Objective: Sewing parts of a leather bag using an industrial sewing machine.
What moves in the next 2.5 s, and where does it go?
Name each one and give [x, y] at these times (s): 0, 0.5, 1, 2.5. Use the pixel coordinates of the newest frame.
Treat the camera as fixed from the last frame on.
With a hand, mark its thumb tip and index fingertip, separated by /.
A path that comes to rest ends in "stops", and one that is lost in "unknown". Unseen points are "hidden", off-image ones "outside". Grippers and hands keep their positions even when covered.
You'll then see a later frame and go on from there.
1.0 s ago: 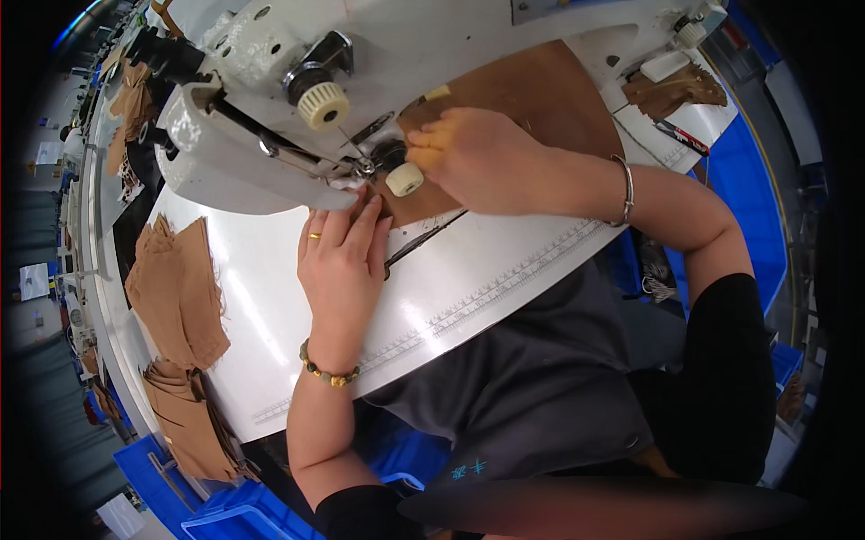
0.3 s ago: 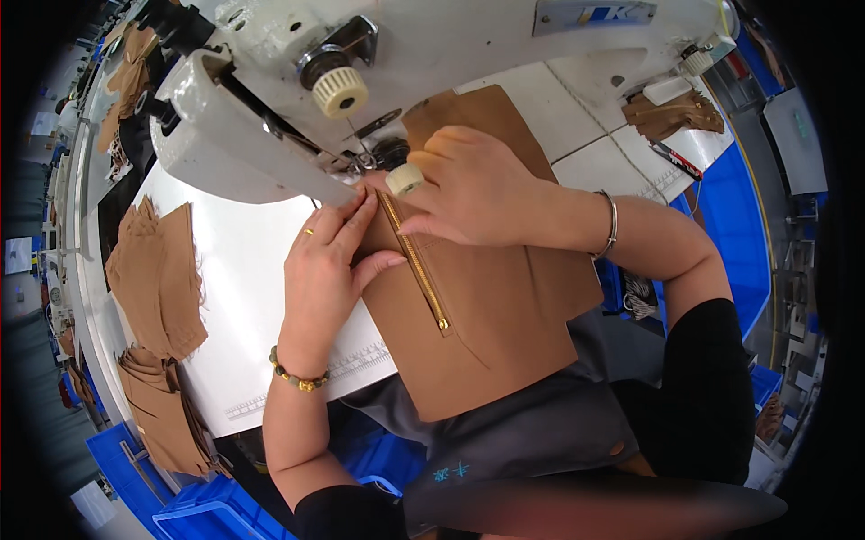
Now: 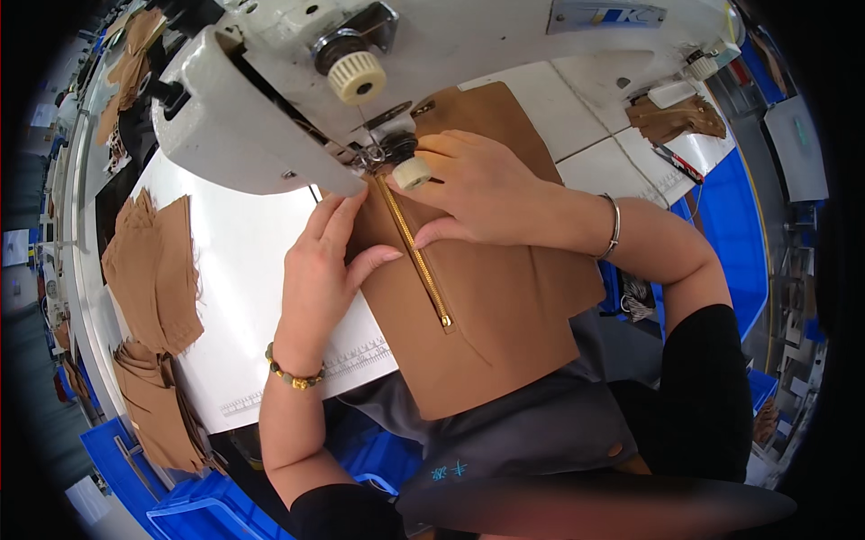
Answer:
brown leather panel with gold zipper: [478, 261] [478, 256] [476, 250] [471, 244]
left hand: [399, 254]/[359, 189] [404, 257]/[376, 189] stops

